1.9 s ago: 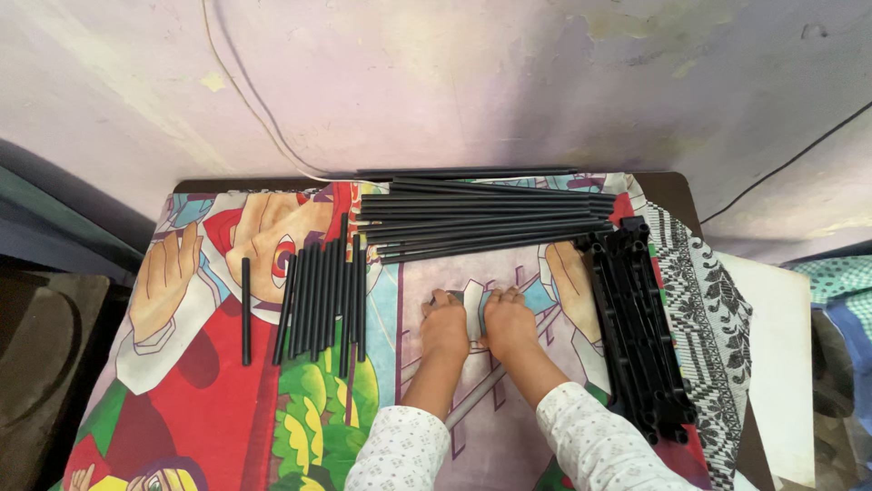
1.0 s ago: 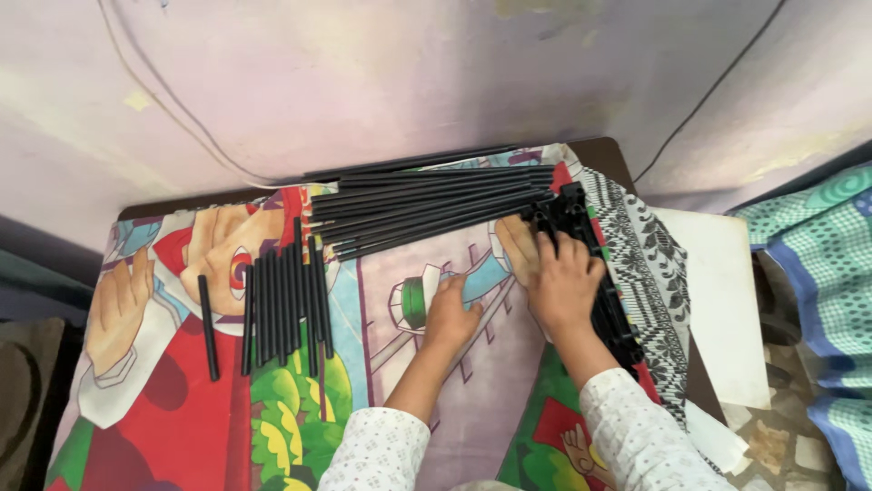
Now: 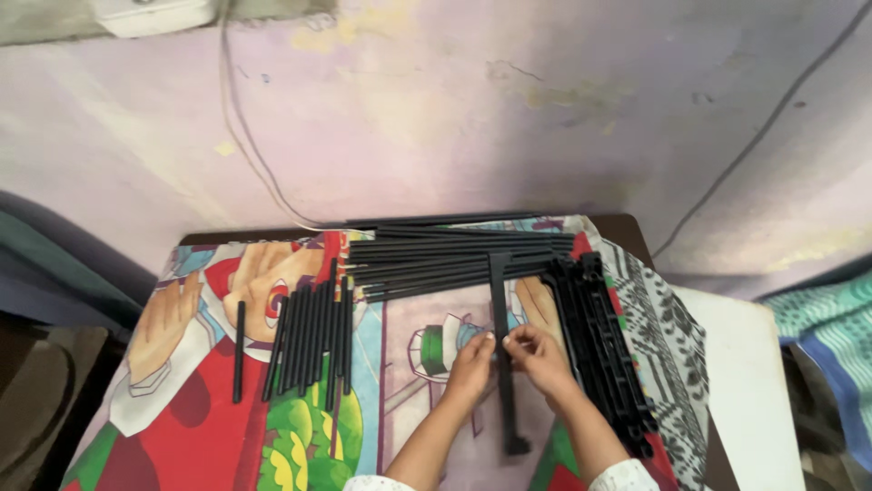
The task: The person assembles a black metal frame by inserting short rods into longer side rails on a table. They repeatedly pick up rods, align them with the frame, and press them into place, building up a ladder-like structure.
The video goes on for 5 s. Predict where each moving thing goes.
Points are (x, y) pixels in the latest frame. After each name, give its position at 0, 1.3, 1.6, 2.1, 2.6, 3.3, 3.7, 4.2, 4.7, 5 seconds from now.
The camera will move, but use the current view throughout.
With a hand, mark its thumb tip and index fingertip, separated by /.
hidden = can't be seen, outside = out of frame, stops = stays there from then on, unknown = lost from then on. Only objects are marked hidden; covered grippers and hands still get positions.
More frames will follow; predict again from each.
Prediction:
black plastic side rail: (504, 352) (337, 338) (338, 341) (327, 338) (311, 336) (336, 343) (347, 345) (349, 349) (343, 344) (342, 342)
long black rod: (463, 284) (466, 289) (457, 289) (443, 282) (443, 284) (472, 305) (470, 335) (473, 344) (475, 341) (489, 330)
left hand: (491, 335)/(497, 333) (330, 309)/(343, 304) (326, 317)/(337, 309) (316, 312)/(330, 300) (307, 310)/(312, 297) (328, 316)/(345, 320) (342, 326)/(354, 339) (341, 324)/(356, 342) (333, 317)/(350, 339) (338, 312)/(350, 331)
right hand: (504, 338)/(505, 341) (413, 313)/(407, 294) (404, 308)/(395, 296) (380, 303)/(359, 289) (365, 305)/(351, 293) (379, 313)/(379, 313) (406, 309)/(401, 292) (401, 301)/(392, 291) (383, 281)/(373, 273) (379, 284)/(372, 275)

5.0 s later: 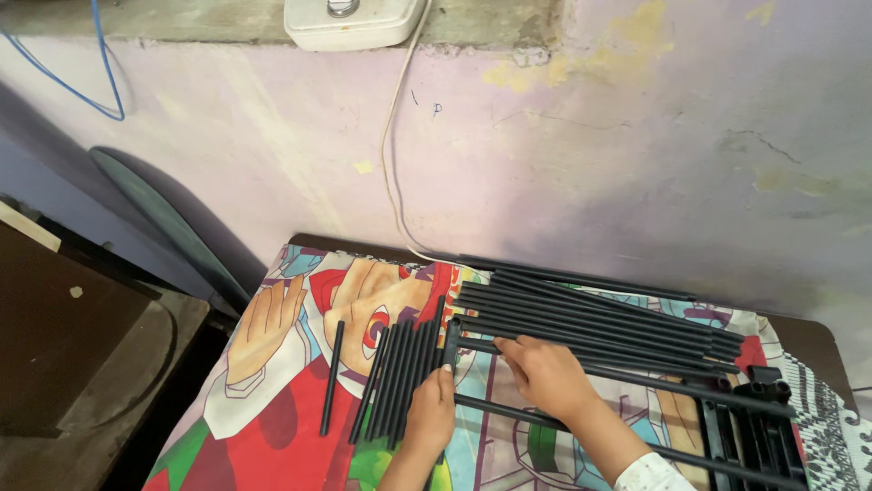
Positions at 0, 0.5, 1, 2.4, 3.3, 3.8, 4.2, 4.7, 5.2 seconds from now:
black plastic side rail: (441, 401) (408, 393) (408, 403) (410, 414) (411, 394) (384, 376) (390, 373) (396, 376) (389, 378)
long black rod: (620, 442) (577, 381) (548, 396) (590, 336) (576, 332) (530, 298) (539, 299) (555, 289) (543, 311)
long black rod: (620, 376) (573, 321) (549, 338) (564, 283) (553, 278) (505, 245) (515, 247) (528, 240) (519, 265)
long black rod: hidden (601, 362) (589, 379) (594, 416) (601, 394) (558, 353) (567, 355) (587, 344) (567, 366)
long black rod: hidden hidden hidden hidden hidden (587, 355) (579, 371) (556, 424) (572, 432)
left hand: (445, 368)/(449, 389) (407, 348)/(422, 374) (406, 362)/(415, 386) (395, 348)/(418, 374) (404, 366)/(419, 391) (372, 353)/(391, 383) (378, 349)/(394, 379) (385, 345)/(406, 376) (382, 348)/(399, 379)
right hand: (508, 359)/(499, 343) (491, 357)/(487, 350) (501, 373)/(499, 370) (451, 443)/(451, 430) (445, 423)/(449, 411) (543, 392)/(526, 361) (537, 377)/(537, 361) (505, 445)/(498, 422) (496, 455)/(492, 438)

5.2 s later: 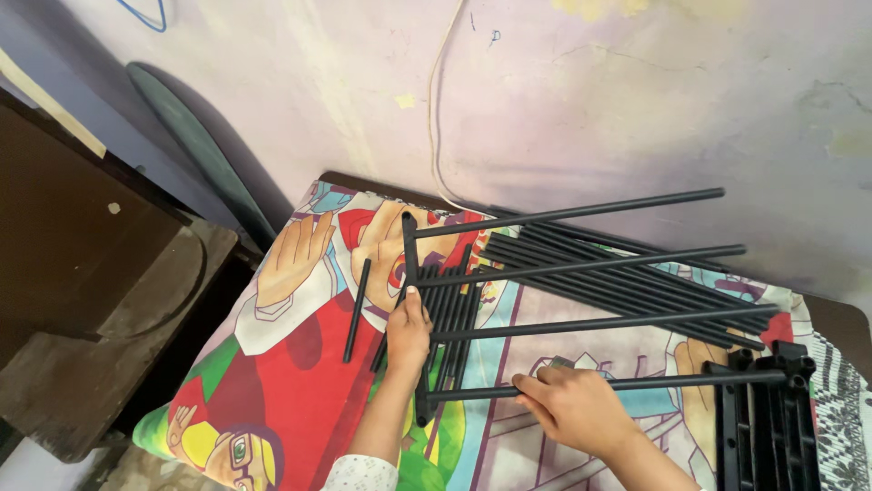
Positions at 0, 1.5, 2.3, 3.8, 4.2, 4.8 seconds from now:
black plastic side rail: (417, 316) (428, 341) (427, 396) (604, 363) stops
black plastic side rail: hidden (749, 465) (728, 475) (792, 465) (749, 448) (735, 454)
long black rod: (579, 266) (583, 275) (527, 369) (560, 397) stops
long black rod: (567, 213) (568, 214) (518, 310) (527, 346) (553, 342) (561, 344)
long black rod: (599, 323) (594, 331) (507, 412) (537, 456) stops
long black rod: (605, 386) (625, 423) outside hidden hidden hidden
left hand: (410, 287)/(425, 319) (407, 289)/(423, 311) (388, 341)/(391, 375) (630, 378)/(642, 361) (665, 369)/(676, 356) (674, 370)/(686, 359)
right hand: (522, 400)/(520, 384) (515, 420)/(517, 400) (701, 473)/(728, 460) (776, 474)/(787, 454) (738, 434)/(727, 404) (731, 431)/(725, 405)

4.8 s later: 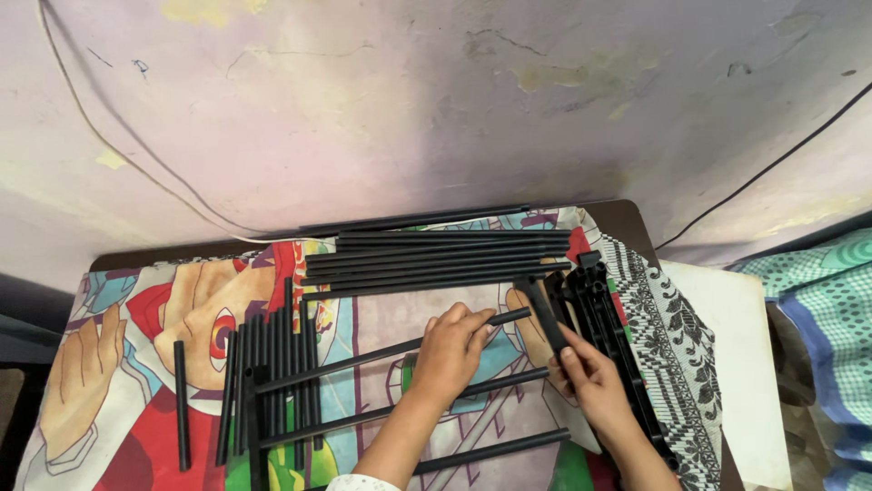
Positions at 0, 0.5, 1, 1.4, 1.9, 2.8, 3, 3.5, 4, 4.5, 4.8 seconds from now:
black plastic side rail: (258, 450) (258, 450) (258, 450) (258, 450) (258, 450) (258, 450) (258, 450) (237, 484) stops
black plastic side rail: (570, 371) (568, 378) (563, 379) (560, 378) (554, 381) (558, 381) (554, 383) (544, 365) (532, 353) stops
long black rod: (405, 408) (405, 408) (405, 408) (405, 408) (405, 408) (407, 406) (404, 404) (395, 382) (386, 378) stops
long black rod: (392, 351) (393, 351) (393, 353) (392, 352) (389, 354) (390, 353) (390, 353) (383, 332) (371, 330) stops
long black rod: (420, 466) (420, 466) (420, 466) (420, 466) (420, 466) (420, 466) (420, 466) (410, 439) (403, 432) stops
left hand: (487, 330)/(494, 313) (487, 330)/(492, 315) (489, 331)/(495, 320) (488, 328)/(493, 320) (490, 332)/(491, 313) (513, 375)/(515, 363) (513, 374)/(513, 364) (502, 354)/(502, 342) (518, 406)/(517, 390) (516, 396)/(517, 379) (521, 404)/(519, 379)
right hand: (562, 350)/(555, 327) (557, 361)/(550, 330) (557, 365)/(552, 329) (553, 366)/(549, 327) (548, 364)/(543, 325) (553, 358)/(539, 347) (549, 360)/(534, 350) (558, 370)/(539, 359) (542, 392)/(530, 380) (551, 381)/(530, 375) (550, 384)/(531, 373)

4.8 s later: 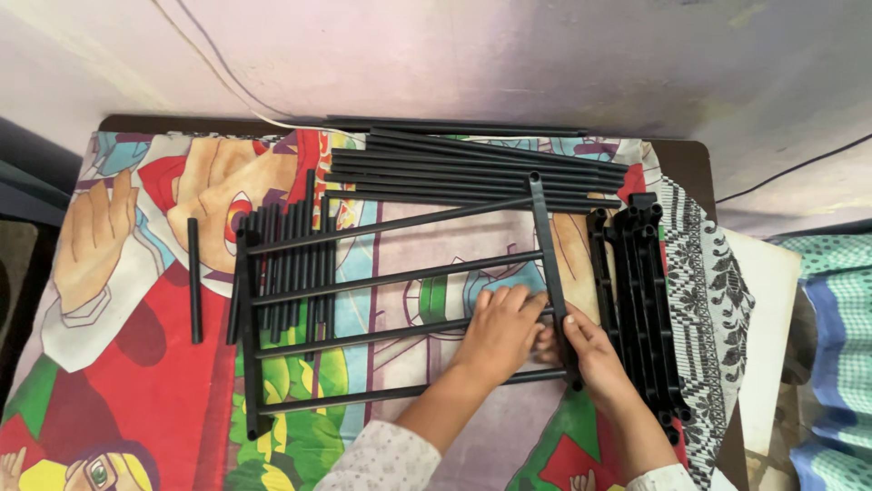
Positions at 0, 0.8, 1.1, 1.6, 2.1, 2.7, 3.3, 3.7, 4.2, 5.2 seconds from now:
black plastic side rail: (249, 327) (251, 318) (252, 317) (249, 315) (257, 306) stops
long black rod: (411, 391) (409, 381) (409, 382) (406, 381) (408, 376) stops
left hand: (539, 329)/(542, 304) (544, 376)/(532, 366) (542, 377)/(533, 368) (540, 382)/(529, 377) (541, 372)/(550, 360) (539, 376)/(540, 374) (538, 371)/(541, 364) (539, 373)/(543, 364) (539, 372)/(541, 368) (543, 373)/(549, 365)

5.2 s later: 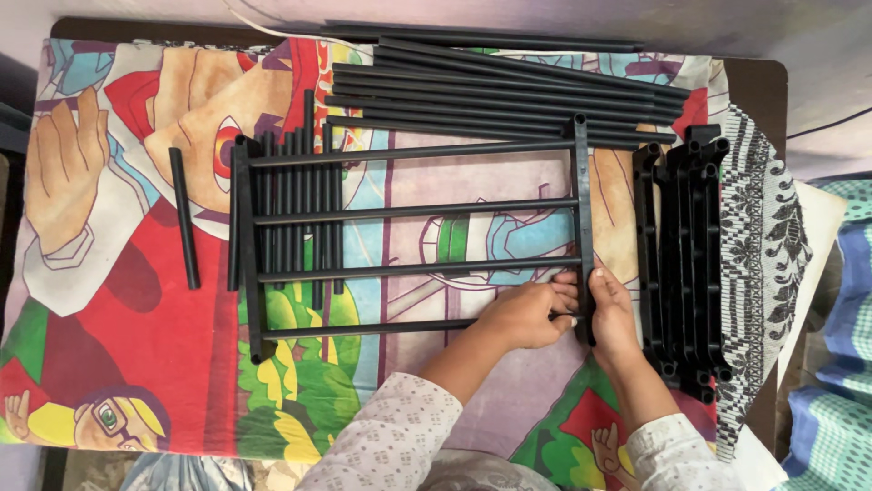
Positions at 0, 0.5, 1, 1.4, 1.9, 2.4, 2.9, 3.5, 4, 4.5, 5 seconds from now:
black plastic side rail: (249, 248) (243, 257) (216, 255) (216, 243) (241, 212) (253, 225) (246, 226) (31, 418) (39, 403) (38, 367) outside
black plastic side rail: (585, 230) (578, 234) (572, 232) (624, 245) (690, 263) (690, 283) (691, 292) outside (50, 6) (78, 43) outside
long black rod: (416, 211) (409, 217) (407, 210) (439, 201) (484, 192) (484, 212) (485, 215) (187, 143) (46, 233) (76, 221) outside
long black rod: (411, 153) (405, 157) (404, 152) (440, 133) (500, 110) (504, 130) (507, 135) (57, 77) outside outside outside
long black rod: (418, 269) (411, 274) (411, 269) (440, 268) (470, 266) (470, 284) (470, 289) (275, 200) (124, 230) (147, 223) (50, 219)
long black rod: (422, 326) (415, 331) (413, 328) (438, 335) (458, 338) (461, 351) (458, 359) (348, 260) (193, 221) (207, 214) (117, 215)
short black rod: (184, 218) (184, 218) (184, 218) (184, 218) (184, 218) (184, 218) (184, 218) (184, 218) (184, 218) (182, 192) (187, 201)
left hand: (568, 326)/(573, 316) (528, 306)/(521, 296) (234, 248)/(224, 236) (236, 214)/(232, 187) (252, 177)/(251, 128) (248, 159)/(258, 129) (261, 157)/(258, 114) outside/(10, 326) (17, 396)/(39, 377) (39, 366)/(57, 358) (165, 232)/(130, 208)
right hand: (599, 269)/(574, 257) (593, 273)/(585, 244) (571, 229)/(575, 199) (627, 228)/(630, 206) (703, 229)/(704, 188) (733, 230)/(724, 197) (718, 236)/(737, 188) (513, 56)/outside (215, 270)/(160, 242) (137, 248)/(143, 217) (309, 210)/(343, 180)

